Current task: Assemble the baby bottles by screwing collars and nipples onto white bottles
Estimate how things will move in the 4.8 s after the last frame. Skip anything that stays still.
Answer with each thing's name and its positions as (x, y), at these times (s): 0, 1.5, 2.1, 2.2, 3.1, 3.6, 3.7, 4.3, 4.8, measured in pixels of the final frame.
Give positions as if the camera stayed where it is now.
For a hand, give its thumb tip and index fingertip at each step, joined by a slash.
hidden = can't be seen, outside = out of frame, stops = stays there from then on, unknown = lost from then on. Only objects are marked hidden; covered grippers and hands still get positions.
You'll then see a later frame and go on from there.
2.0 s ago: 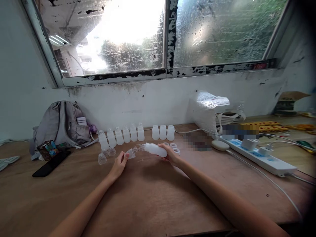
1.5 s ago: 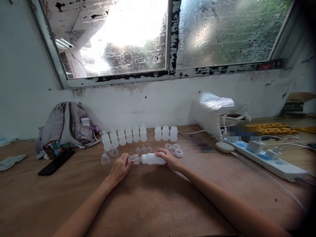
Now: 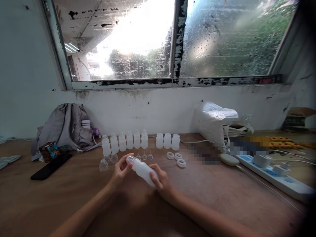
white baby bottle with nipple: (144, 171) (155, 142) (151, 141) stops
clear dome bottle cap: (131, 161) (158, 133) (151, 132) stops
white screw collar ring: (170, 155) (170, 155) (170, 155) (170, 155) (168, 156) (167, 157) (164, 159) (148, 165) (149, 165)
clear silicone nipple: (150, 156) (150, 156) (150, 156) (150, 156) (150, 156) (152, 157) (153, 159) (146, 168) (149, 166)
left hand: (133, 163)/(133, 156) (135, 174)/(135, 164) (134, 175)/(134, 166) (134, 175)/(134, 166) (141, 168)/(142, 163) (154, 154)/(152, 155) (154, 158)/(153, 157) (150, 173)/(147, 159) (150, 173)/(149, 162)
right hand: (149, 176)/(147, 174) (156, 134)/(157, 131) (151, 134)/(152, 129) (151, 134)/(152, 130) (165, 160)/(164, 159) (167, 160)/(167, 157) (167, 160)/(165, 158) (153, 170)/(150, 162) (152, 170)/(150, 163)

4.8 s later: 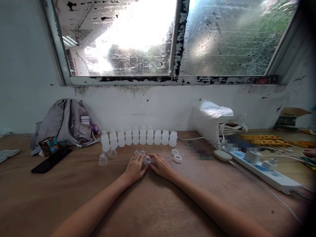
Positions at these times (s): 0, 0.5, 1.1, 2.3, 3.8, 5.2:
white screw collar ring: (147, 160) (147, 161) (147, 161) (145, 163) (141, 163) (137, 159)
clear silicone nipple: (147, 161) (147, 161) (146, 161) (146, 164) (145, 164) (140, 155)
left hand: (148, 167)/(147, 157) (147, 166)/(146, 160) (147, 166)/(144, 162) (147, 168)/(143, 163) (142, 170)/(144, 160) (136, 157)/(137, 155)
right hand: (150, 164)/(148, 157) (150, 164)/(148, 160) (151, 161)/(147, 159) (151, 163)/(152, 167) (148, 166)/(147, 164) (160, 137)/(159, 131)

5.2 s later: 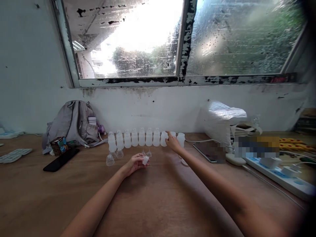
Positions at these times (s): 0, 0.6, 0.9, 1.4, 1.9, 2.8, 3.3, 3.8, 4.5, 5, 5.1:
white baby bottle: (164, 139) (161, 152) (159, 162) (158, 159) (161, 160) (163, 166) (163, 165) (164, 162) (163, 160) (164, 164) (165, 163)
white screw collar ring: (145, 160) (145, 158) (144, 156) (146, 156) (148, 158) (150, 162) (151, 162) (153, 158) (151, 158) (152, 161) (153, 160)
left hand: (144, 159)/(144, 157) (142, 153)/(145, 157) (142, 152)/(145, 157) (144, 155)/(145, 156) (145, 156)/(145, 158) (148, 162)/(148, 157) (149, 159)/(148, 161) (150, 158)/(151, 155) (152, 159)/(153, 157) (155, 164)/(154, 156) (155, 165)/(154, 156)
right hand: (167, 138)/(166, 132) (163, 146)/(164, 145) (161, 158)/(159, 150) (159, 166)/(159, 155) (163, 165)/(161, 157) (164, 158)/(161, 164) (163, 160)/(162, 163) (166, 157)/(164, 160) (164, 160)/(164, 155) (166, 157)/(164, 163) (166, 157)/(164, 163)

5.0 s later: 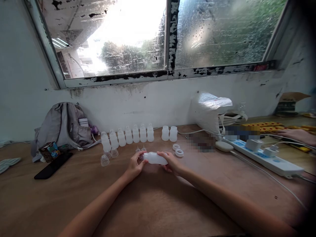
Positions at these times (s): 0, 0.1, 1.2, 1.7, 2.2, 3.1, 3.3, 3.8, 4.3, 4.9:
white baby bottle: (157, 159) (157, 158) (159, 152) (155, 159) (156, 164) (149, 167) (148, 167) (150, 167) (158, 134) (157, 134)
clear dome bottle cap: (115, 153) (115, 153) (132, 150) (137, 159) (141, 163) (142, 152) (145, 154) (150, 154) (159, 125) (157, 125)
white screw collar ring: (146, 157) (146, 156) (148, 148) (144, 159) (146, 163) (144, 157) (146, 158) (150, 159) (158, 128) (157, 128)
clear silicone nipple: (142, 156) (142, 155) (144, 148) (139, 159) (142, 163) (142, 152) (145, 154) (150, 154) hidden hidden
left hand: (148, 160)/(147, 152) (148, 160)/(147, 152) (128, 146)/(128, 153) (132, 155)/(135, 162) (135, 160)/(138, 167) (141, 162)/(141, 154) (147, 166)/(143, 155) (151, 177)/(148, 165) (140, 168)/(141, 160) (139, 167)/(139, 160)
right hand: (158, 152)/(158, 157) (158, 151)/(158, 157) (162, 148)/(161, 151) (157, 154)/(157, 157) (158, 159)/(159, 162) (148, 173)/(150, 169) (148, 175)/(147, 166) (148, 160)/(145, 150) (157, 127)/(156, 122) (155, 128)/(157, 122)

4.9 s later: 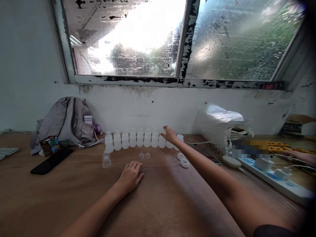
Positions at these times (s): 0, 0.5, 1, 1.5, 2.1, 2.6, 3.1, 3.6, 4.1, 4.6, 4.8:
white screw collar ring: (184, 163) (184, 163) (173, 157) (167, 158) (157, 160) (153, 164) (151, 168) (150, 172) stops
clear silicone nipple: (141, 155) (141, 155) (143, 156) (152, 169) (151, 169) (151, 169) (150, 169) (150, 172) (152, 170) (153, 171) (153, 173)
left hand: (143, 174)/(144, 166) (145, 169)/(144, 161) (147, 162)/(147, 154) (153, 178)/(156, 168) (152, 178)/(155, 172) (155, 179)/(156, 174) (150, 172)/(150, 169) (155, 178)/(153, 169) stops
right hand: (161, 134)/(163, 128) (182, 161)/(186, 161) (172, 163)/(171, 161) (167, 161)/(166, 156) (161, 165)/(159, 163) (157, 169)/(156, 162) (154, 172)/(151, 167) (154, 175)/(154, 173) (156, 175)/(156, 173) (157, 173)/(153, 173) (156, 176)/(154, 177)

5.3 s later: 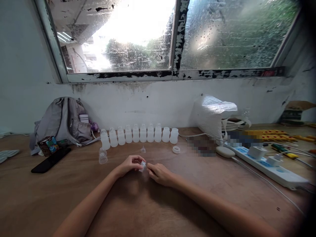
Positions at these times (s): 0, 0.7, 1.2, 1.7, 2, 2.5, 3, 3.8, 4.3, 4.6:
white baby bottle: (166, 134) (166, 134) (166, 134) (166, 134) (165, 135) (155, 149) (153, 154) (149, 156) stops
white screw collar ring: (143, 166) (141, 169) (141, 168) (137, 161) (137, 161) (139, 162) (140, 162) (137, 156) stops
clear silicone nipple: (145, 167) (145, 169) (145, 169) (139, 158) (138, 157) (137, 160) (137, 160) hidden hidden hidden
left hand: (143, 168)/(146, 163) (142, 169)/(143, 166) (141, 169)/(143, 164) (135, 160)/(136, 157) (136, 159)/(134, 157) (138, 162)/(138, 158) (140, 163)/(137, 159) (135, 153)/(134, 157) (136, 155)/(134, 158) (135, 152)/(135, 157)
right hand: (148, 171)/(149, 174) (150, 171)/(152, 176) (150, 170)/(152, 174) (164, 141)/(163, 134) (168, 134)/(166, 130) (159, 142)/(159, 141) (153, 163)/(155, 148) (156, 161)/(152, 152) (156, 162)/(153, 151) (155, 161)/(156, 149)

